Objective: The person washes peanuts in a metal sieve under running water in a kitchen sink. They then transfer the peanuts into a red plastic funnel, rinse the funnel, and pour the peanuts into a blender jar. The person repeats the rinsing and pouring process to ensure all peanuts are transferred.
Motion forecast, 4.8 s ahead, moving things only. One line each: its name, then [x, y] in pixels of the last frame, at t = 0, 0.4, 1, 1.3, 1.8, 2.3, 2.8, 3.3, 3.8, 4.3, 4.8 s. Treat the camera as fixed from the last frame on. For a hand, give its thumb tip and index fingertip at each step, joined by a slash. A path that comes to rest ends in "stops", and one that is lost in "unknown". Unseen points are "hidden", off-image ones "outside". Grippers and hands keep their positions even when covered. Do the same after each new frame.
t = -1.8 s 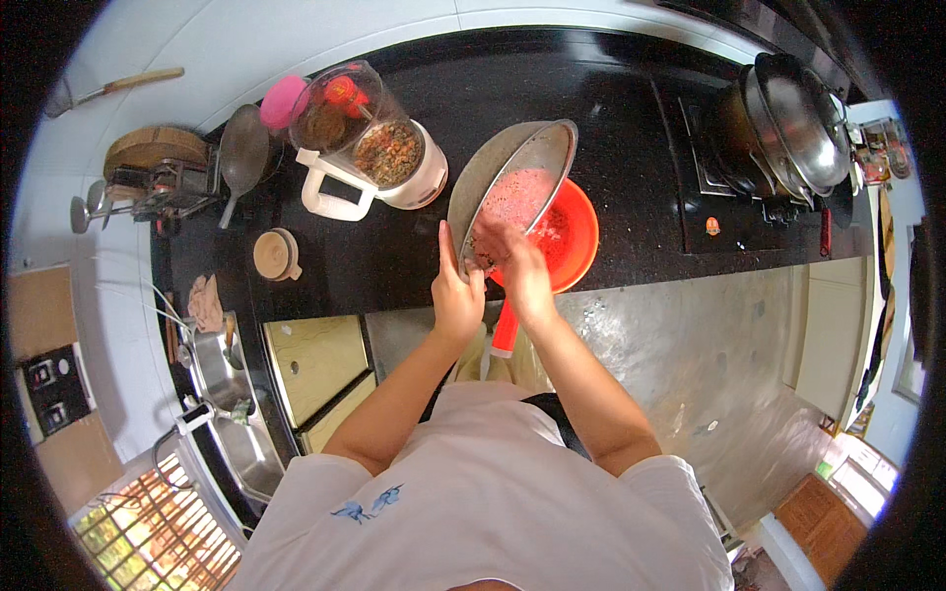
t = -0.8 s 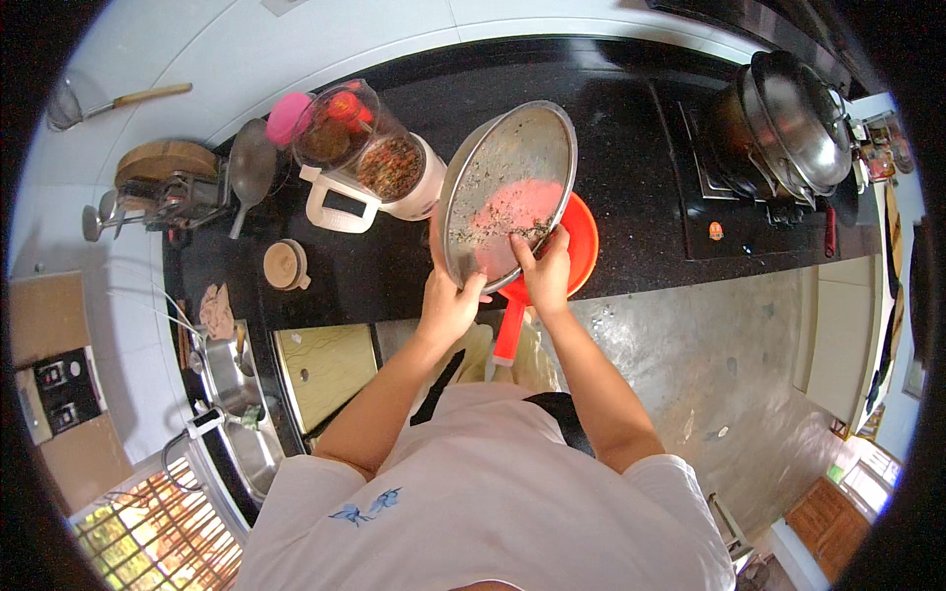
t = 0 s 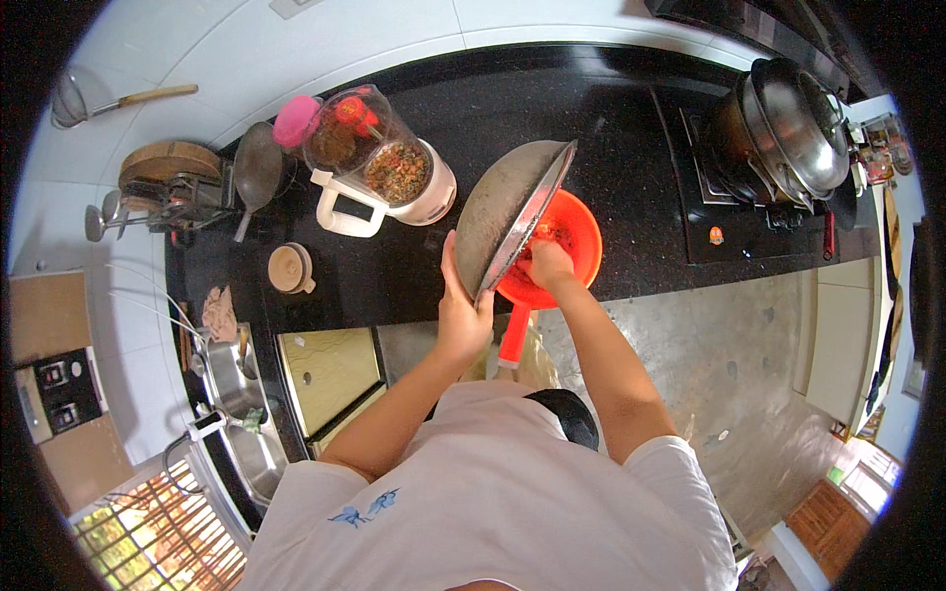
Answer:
metal mesh sieve bowl: [513, 216] [505, 199] [485, 202] [473, 198] [471, 198] [515, 206] [506, 208] [496, 204] [489, 201] [506, 193] [528, 204]
left hand: [483, 288]/[447, 236] [488, 282]/[453, 241] [461, 287]/[457, 260] [456, 285]/[421, 244] [453, 277]/[410, 235] [490, 283]/[454, 235] [479, 282]/[454, 234] [465, 274]/[461, 236] [454, 269]/[445, 232] [466, 267]/[451, 218] [487, 274]/[456, 220]
right hand: [526, 258]/[531, 254] [521, 236]/[529, 241] [532, 239]/[539, 231] [522, 250]/[525, 227] [556, 219]/[551, 227] [507, 184]/[486, 188] [484, 246]/[466, 221] [492, 281]/[475, 254] [516, 222]/[502, 187] [513, 223]/[520, 196] [528, 241]/[527, 238]

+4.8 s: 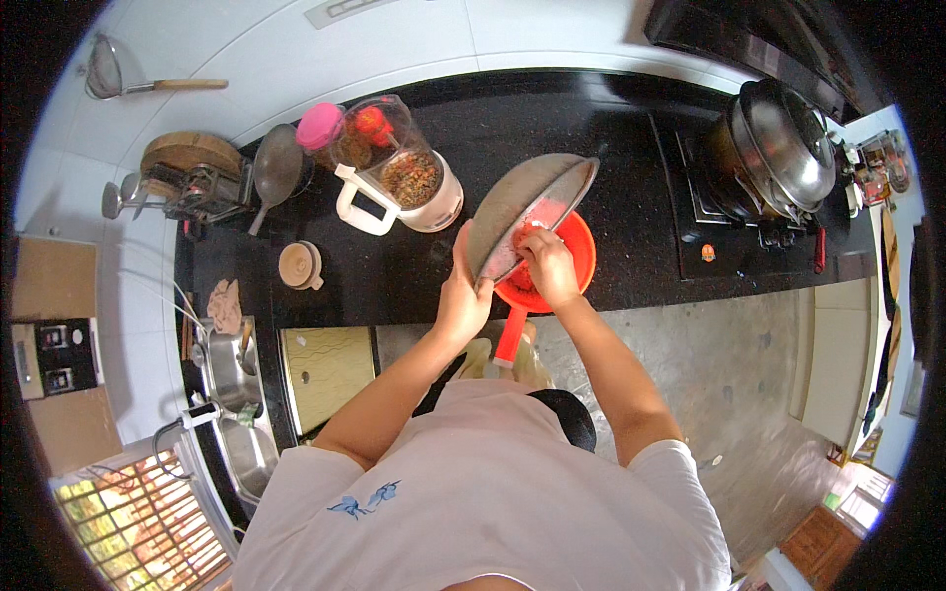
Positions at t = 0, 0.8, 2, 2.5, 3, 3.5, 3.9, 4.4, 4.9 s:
metal mesh sieve bowl: [528, 213] [506, 207] [526, 210] [532, 200] [534, 191] [535, 198] [521, 207] [528, 217] [517, 216]
left hand: [487, 276]/[461, 224] [474, 271]/[464, 237] [476, 264]/[480, 233] [482, 254]/[468, 199] [483, 249]/[459, 194] [489, 259]/[467, 204] [476, 259]/[454, 211] [484, 269]/[462, 220] [478, 274]/[453, 224]
right hand: [528, 251]/[527, 248] [521, 203]/[544, 160] [508, 235]/[490, 188] [505, 259]/[503, 214] [518, 246]/[518, 207] [510, 257]/[503, 215] [537, 268]/[535, 253] [531, 229]/[514, 228] [544, 258]/[544, 235]

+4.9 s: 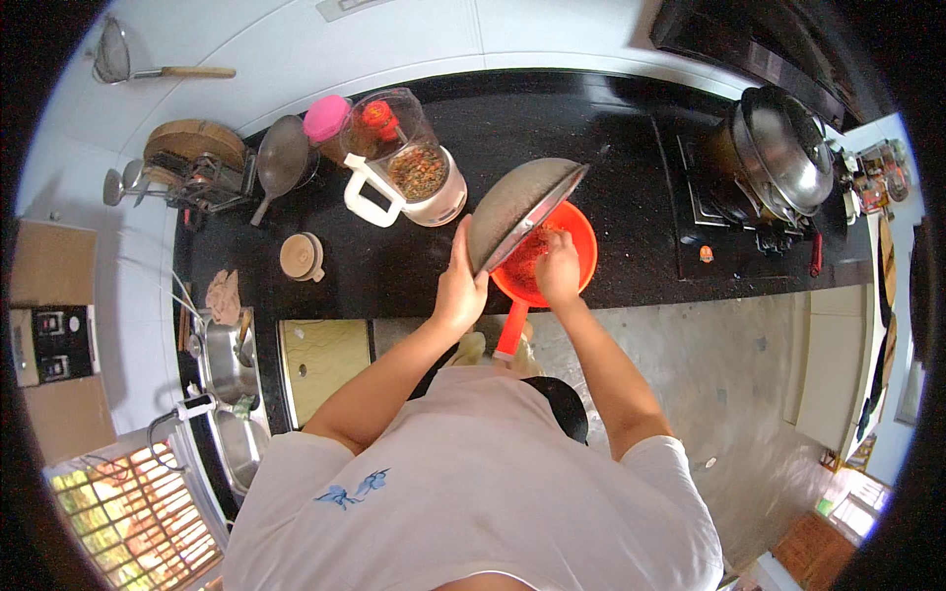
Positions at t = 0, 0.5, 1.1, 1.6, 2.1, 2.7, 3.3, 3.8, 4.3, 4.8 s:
metal mesh sieve bowl: [523, 211] [522, 205] [535, 202] [511, 193] [501, 185] [404, 136] [167, 110] [146, 110] [127, 144] [129, 156]
red plastic scoop with handle: [542, 254] [542, 254] [542, 254] [542, 254] [542, 254] [542, 254] [554, 244] [537, 112] [449, 58] [441, 58]
left hand: [482, 267]/[461, 217] [486, 266]/[461, 219] [482, 265]/[465, 214] [468, 258]/[443, 211] [461, 253]/[435, 207] [433, 218]/[434, 180] [311, 143]/[338, 122] [267, 142]/[289, 126] [242, 167]/[259, 144] [244, 177]/[260, 155]
right hand: [547, 255]/[548, 232] [544, 243]/[534, 236] [492, 264]/[504, 223] [517, 273]/[524, 240] [546, 249]/[547, 237] [567, 228]/[569, 224] [523, 297]/[522, 294] [526, 216]/[525, 209] [457, 153]/[464, 153] [454, 154]/[467, 143]

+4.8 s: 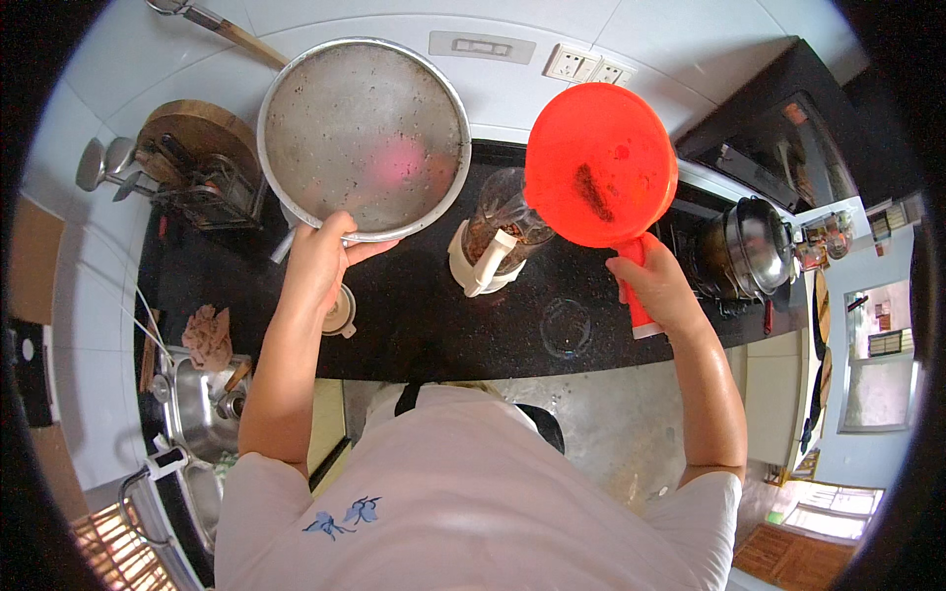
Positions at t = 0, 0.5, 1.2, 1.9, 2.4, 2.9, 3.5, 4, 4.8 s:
metal mesh sieve bowl: [364, 140] [363, 145] [365, 156] [357, 220] [453, 171] [532, 157] [570, 148] stops
red plastic scoop with handle: [600, 167] [590, 165] [565, 171] [585, 161] [662, 184] [727, 202] [427, 64] [159, 171] [114, 237]
left hand: [354, 219]/[361, 193] [351, 221]/[365, 202] [351, 228]/[363, 205] [345, 284]/[353, 262] [429, 244]/[434, 228] [476, 194]/[468, 193] [470, 219]/[444, 192] [154, 245]/[181, 231] [101, 270]/[112, 259]
right hand: [612, 261]/[614, 251] [604, 261]/[618, 246] [590, 269]/[602, 248] [590, 262]/[600, 240] [687, 266]/[663, 255] [749, 298]/[720, 281] [451, 225]/[423, 213] [148, 251]/[154, 255] unknown

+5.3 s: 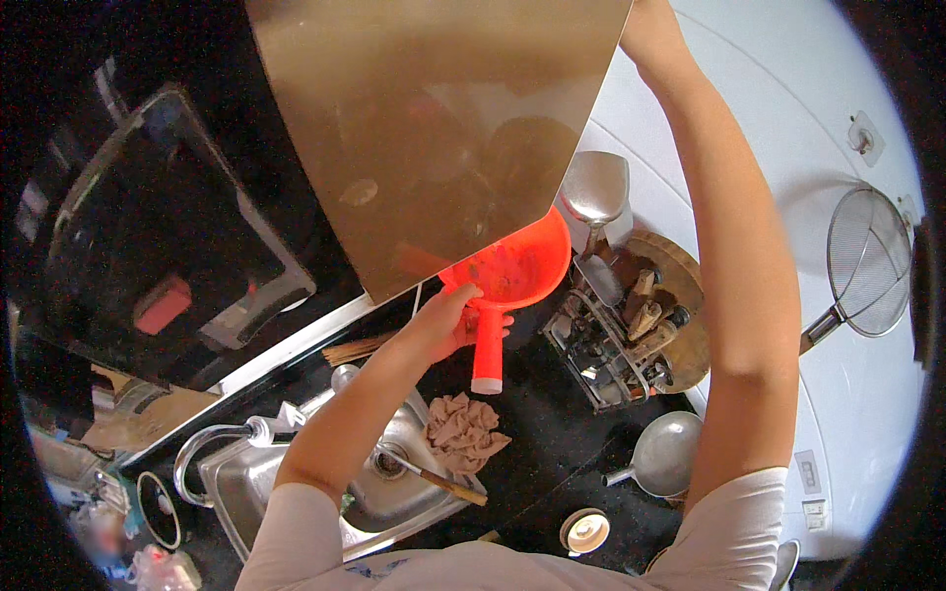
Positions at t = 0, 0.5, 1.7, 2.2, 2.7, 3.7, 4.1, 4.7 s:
red plastic scoop with handle: [508, 259] [498, 274] [519, 281] [518, 276] [502, 283] [517, 276] [508, 276] [503, 283]
left hand: [479, 287]/[494, 288] [482, 298]/[495, 298] [489, 302]/[501, 307] [488, 298]/[498, 304] [482, 300]/[494, 304] [493, 263]/[489, 257] [472, 289]/[448, 277] [466, 297]/[468, 292]
right hand: outside [517, 232]/[515, 235] [495, 278]/[477, 262] [506, 292]/[501, 289] [534, 297]/[543, 293] [542, 302]/[550, 293] [540, 307]/[535, 286] [535, 305]/[532, 297]

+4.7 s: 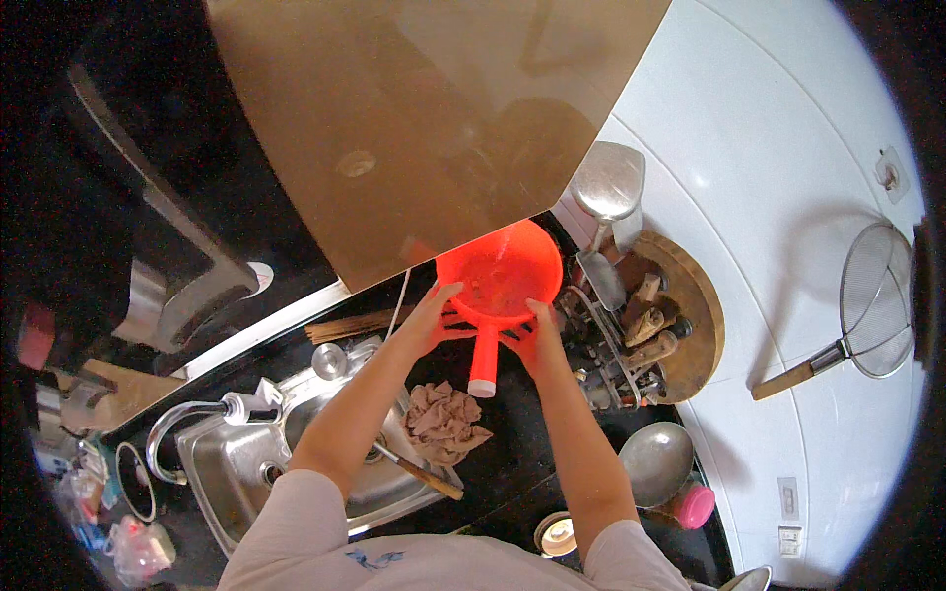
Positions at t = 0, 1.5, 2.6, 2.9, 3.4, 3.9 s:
red plastic scoop with handle: [500, 272] [491, 296] [489, 274] [500, 271] [501, 266] [524, 397]
left hand: [459, 283]/[462, 278] [457, 298]/[466, 307] [451, 273]/[466, 282] [459, 263]/[469, 274] [458, 263]/[468, 270] [476, 425]/[492, 405]
right hand: [532, 299]/[529, 289] [524, 319]/[517, 318] [726, 171]/[723, 162] outside outside [568, 516]/[542, 494]

